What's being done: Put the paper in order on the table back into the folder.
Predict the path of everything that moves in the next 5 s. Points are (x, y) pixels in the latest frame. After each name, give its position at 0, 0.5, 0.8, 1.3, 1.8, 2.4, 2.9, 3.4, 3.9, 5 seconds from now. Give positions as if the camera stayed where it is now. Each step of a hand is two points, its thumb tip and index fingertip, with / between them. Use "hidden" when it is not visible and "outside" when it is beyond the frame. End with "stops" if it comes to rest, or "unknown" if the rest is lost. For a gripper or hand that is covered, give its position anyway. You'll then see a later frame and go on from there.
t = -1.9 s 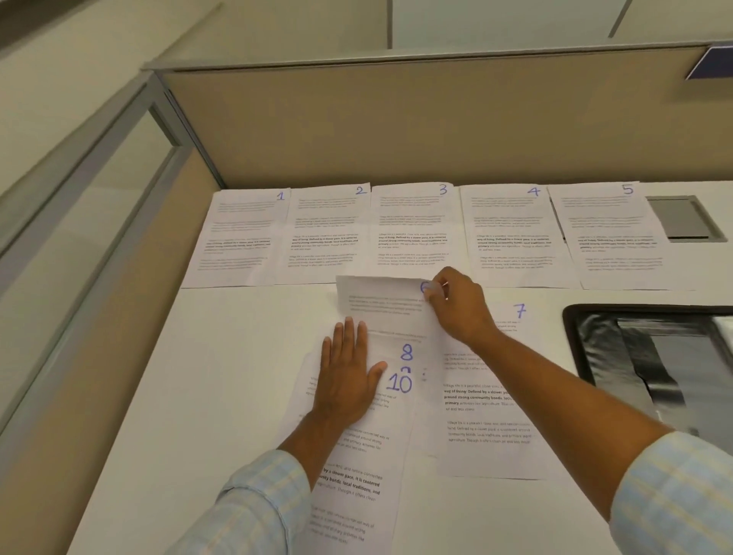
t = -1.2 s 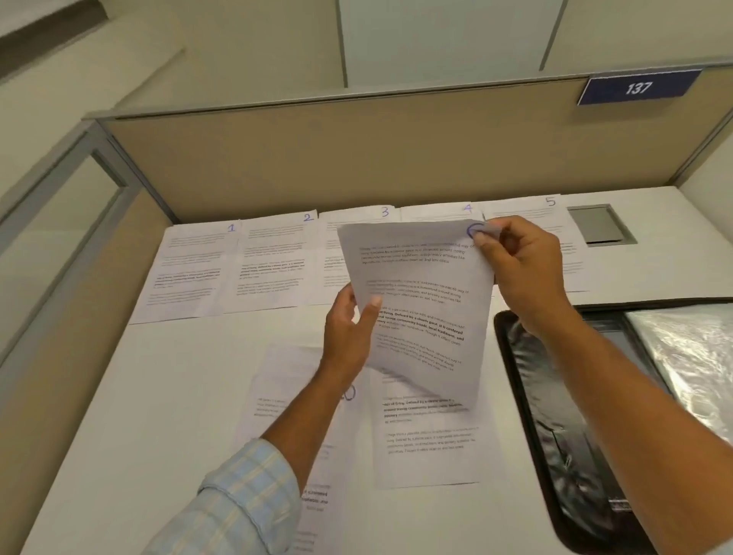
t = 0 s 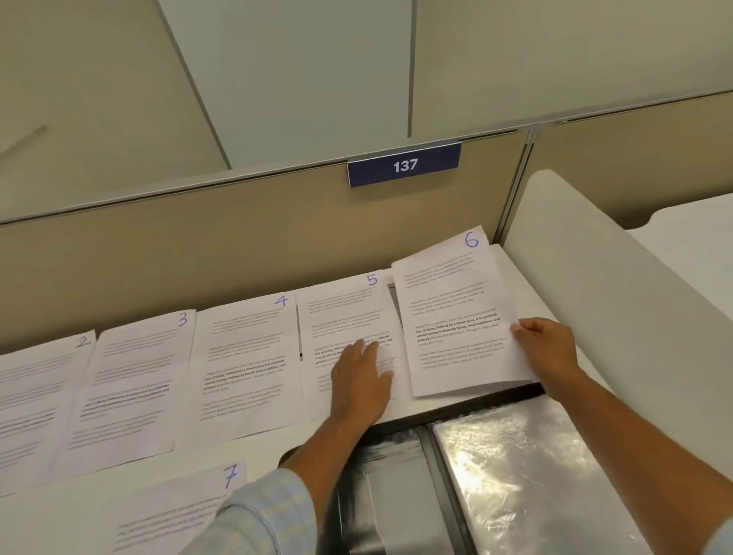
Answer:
printed sheet numbered 6: (460, 315) (467, 317) (465, 315) (474, 294) stops
printed sheet numbered 7: (172, 517) (172, 517) (172, 517) (172, 517) (172, 517) outside outside outside outside outside
left hand: (390, 367)/(372, 338) (390, 374)/(368, 341) (396, 381)/(371, 345) (334, 471)/(307, 417) outside/(135, 550) outside outside outside outside outside
right hand: (516, 327)/(510, 332) (516, 318)/(523, 324) (507, 324)/(527, 312) (365, 435)/(385, 396) outside/(228, 536) outside outside outside outside outside

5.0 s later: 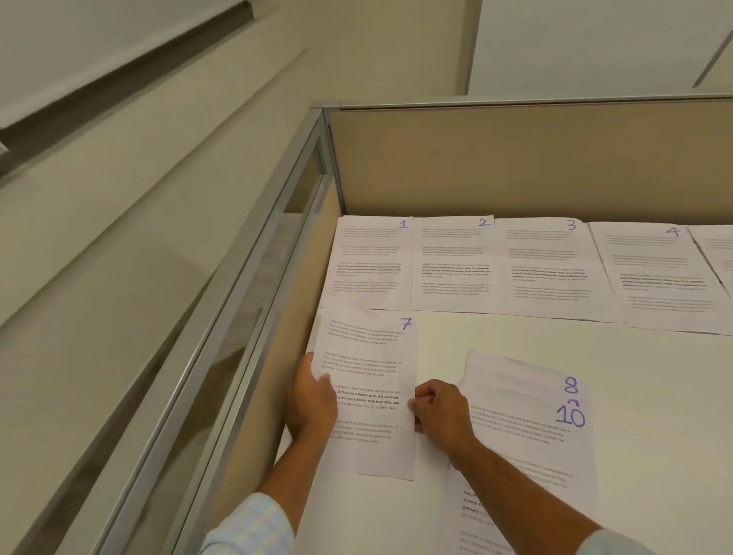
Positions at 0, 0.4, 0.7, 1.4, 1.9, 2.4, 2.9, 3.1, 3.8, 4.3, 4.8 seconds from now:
printed sheet numbered 8: (527, 375) (527, 375) (527, 375) (523, 375) (522, 375) (513, 342) (469, 321) (463, 321) (459, 322) (463, 394) (463, 394)
printed sheet numbered 9: (529, 392) (529, 392) (529, 392) (521, 391) (525, 391) (517, 358) (472, 330) (467, 331) (463, 332) (472, 330) (557, 298)
printed sheet numbered 10: (527, 475) (527, 475) (527, 475) (523, 503) (537, 505) (531, 480) (482, 425) (478, 425) (471, 425) (476, 421) (552, 398)
left hand: (324, 374)/(317, 358) (323, 385)/(307, 356) (337, 395)/(319, 364) (473, 417)/(446, 383) (483, 431)/(477, 422) (467, 412)/(470, 400) (420, 371)/(419, 366) (413, 373)/(413, 375) (416, 377)/(409, 360) (419, 371)/(409, 358) (488, 363)/(497, 359)
right hand: (418, 404)/(416, 404) (405, 399)/(410, 404) (408, 400)/(415, 396) (556, 428)/(583, 421) (565, 449)/(592, 446) (572, 423)/(595, 404) (522, 391)/(528, 386) (517, 393)/(526, 385) (503, 374)/(508, 330) (511, 354)/(521, 355) (598, 343)/(599, 343)

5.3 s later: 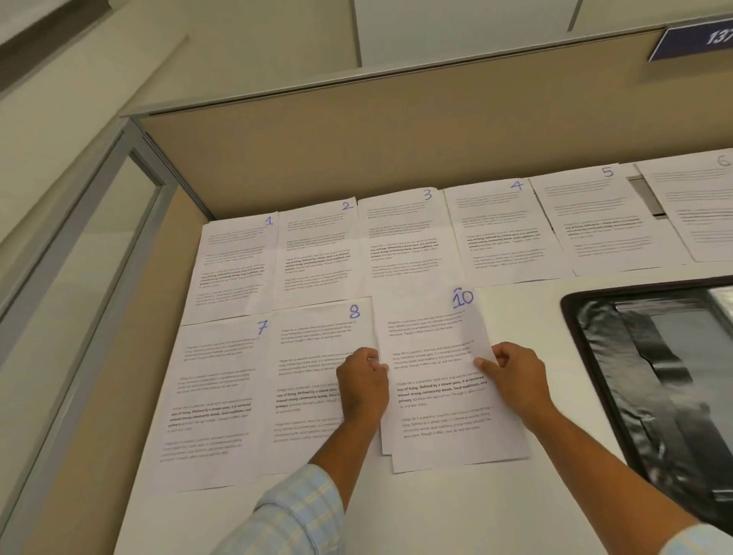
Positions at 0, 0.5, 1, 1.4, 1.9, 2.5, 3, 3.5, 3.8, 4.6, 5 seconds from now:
printed sheet numbered 9: (387, 372) (388, 366) (411, 356) stops
printed sheet numbered 10: (444, 378) (452, 378) (492, 352) (483, 372) (517, 361) (530, 367) (530, 359) (536, 352) stops
black zip folder: (664, 383) (664, 383) (664, 383) (664, 383) (664, 383) (664, 383) (664, 383) (664, 383) (664, 383) outside outside
left hand: (377, 364)/(377, 357) (382, 374)/(370, 363) (427, 346)/(425, 345) (445, 362)/(444, 347) (458, 369)/(425, 347) (459, 379)/(425, 346) (459, 378)/(426, 345) (471, 385)/(447, 348) (547, 396)/(519, 363) (646, 388)/(610, 376) (632, 371)/(646, 389)
right hand: (477, 358)/(487, 365) (493, 352)/(495, 361) (549, 335)/(544, 343) (490, 385)/(511, 354) (505, 388)/(527, 353) (529, 404)/(551, 374) (513, 410)/(537, 377) (527, 405)/(547, 364) (579, 394)/(608, 357) outside outside

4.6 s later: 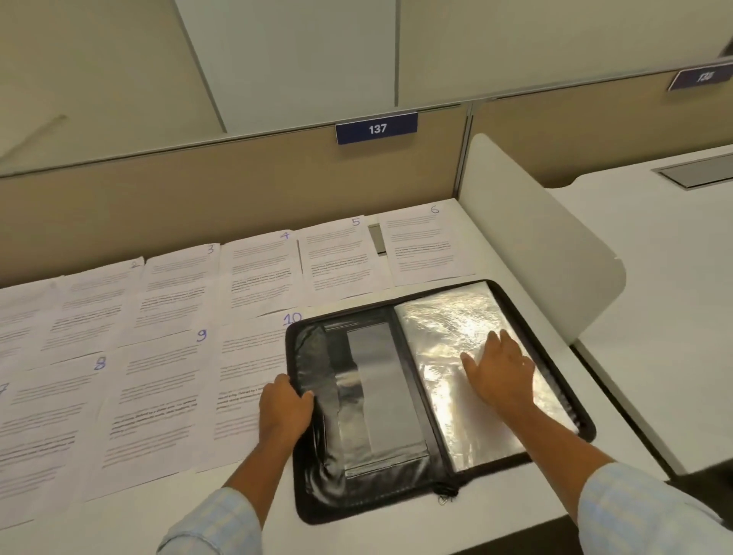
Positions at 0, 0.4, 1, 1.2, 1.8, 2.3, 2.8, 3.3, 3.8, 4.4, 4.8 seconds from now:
black zip folder: (421, 395) (423, 391) (411, 403) (372, 403) (206, 462) (194, 460) (198, 461) (206, 430) stops
clear plastic sleeve: (481, 372) (481, 372) (482, 377) (444, 376) (284, 433) (266, 434) (265, 439) (389, 377) stops
left hand: (311, 392)/(293, 387) (299, 379)/(300, 392) (255, 393)/(265, 393) (195, 417)/(210, 414) outside outside (32, 481)/(13, 466) (118, 477)/(93, 447) (41, 448)/(44, 418) outside outside
right hand: (469, 358)/(498, 341) (516, 349)/(546, 352) (533, 315)/(538, 342) (489, 317)/(493, 342) (310, 372)/(321, 395) (287, 381)/(305, 401) (273, 415)/(298, 412) (191, 436)/(221, 391) (92, 437)/(136, 395) outside outside

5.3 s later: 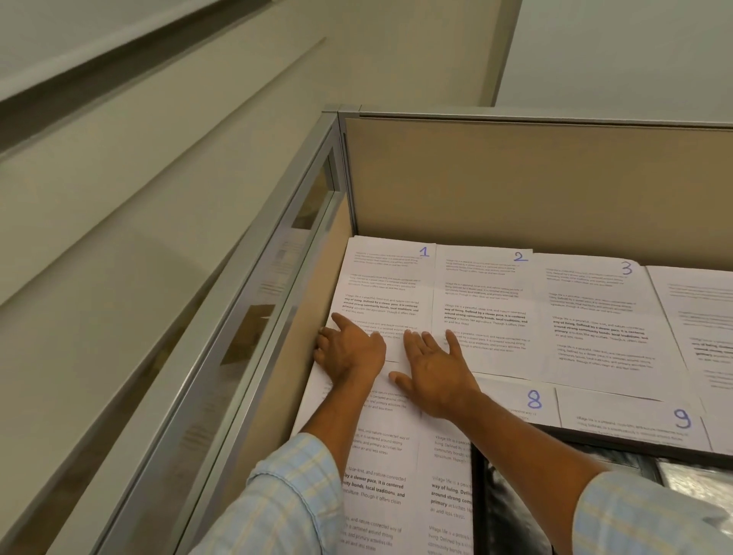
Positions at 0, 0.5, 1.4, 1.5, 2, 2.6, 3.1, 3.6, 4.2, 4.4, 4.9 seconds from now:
printed sheet numbered 1: (384, 300) (388, 296) (461, 327) (495, 355) (692, 473) outside outside outside outside outside outside
clear plastic sleeve: (699, 481) (699, 481) (699, 481) (699, 481) (699, 481) (699, 481) (699, 481) (699, 481) (699, 481) outside outside
left hand: (376, 332)/(330, 316) (365, 292)/(356, 296) (406, 375)/(405, 347) (448, 414)/(445, 386) (658, 544)/(648, 507) outside outside outside outside outside outside
right hand: (392, 369)/(408, 328) (396, 368)/(410, 327) (536, 327)/(526, 317) (590, 369)/(574, 362) outside outside outside outside outside outside outside

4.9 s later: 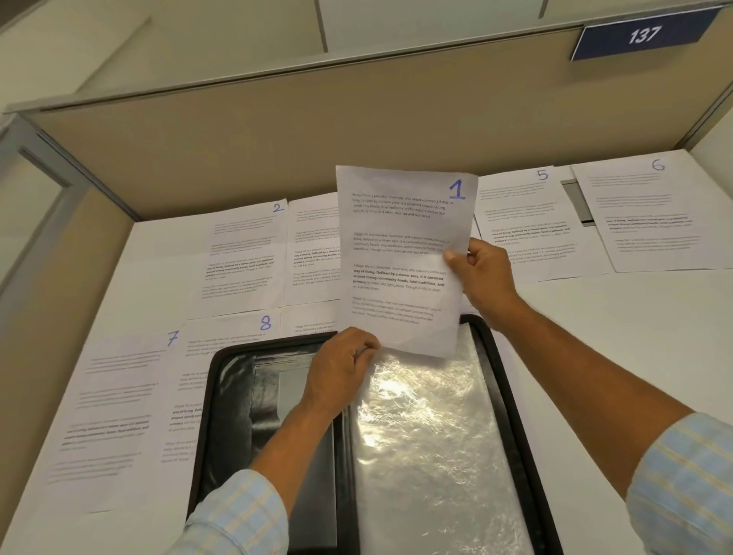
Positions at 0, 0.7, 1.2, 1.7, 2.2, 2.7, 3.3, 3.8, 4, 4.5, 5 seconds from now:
printed sheet numbered 1: (403, 261) (397, 270) (401, 320) (413, 351) (425, 425) (433, 467) (443, 477) (382, 517) (286, 536) (279, 492) (269, 491)
clear plastic sleeve: (435, 441) (435, 443) (434, 443) (433, 447) (435, 449) (437, 462) (447, 471) (381, 513) (280, 521) (274, 485) (266, 484)
left hand: (372, 350)/(378, 348) (359, 347)/(366, 346) (396, 340)/(395, 340) (390, 273)/(390, 257) (394, 321)/(400, 321) (402, 361)/(402, 357) (399, 363)/(395, 354) (351, 425)/(358, 402) (280, 430)/(286, 404) (219, 450)/(217, 440) (195, 456)/(189, 450)
right hand: (448, 254)/(444, 246) (440, 249)/(434, 242) (434, 301)/(428, 294) (448, 315)/(450, 315) (473, 347)/(473, 336) (477, 359)/(475, 354) (474, 415)/(492, 424) (377, 405)/(361, 417) (307, 420)/(291, 422) (269, 480)/(305, 421) (255, 477)/(288, 419)

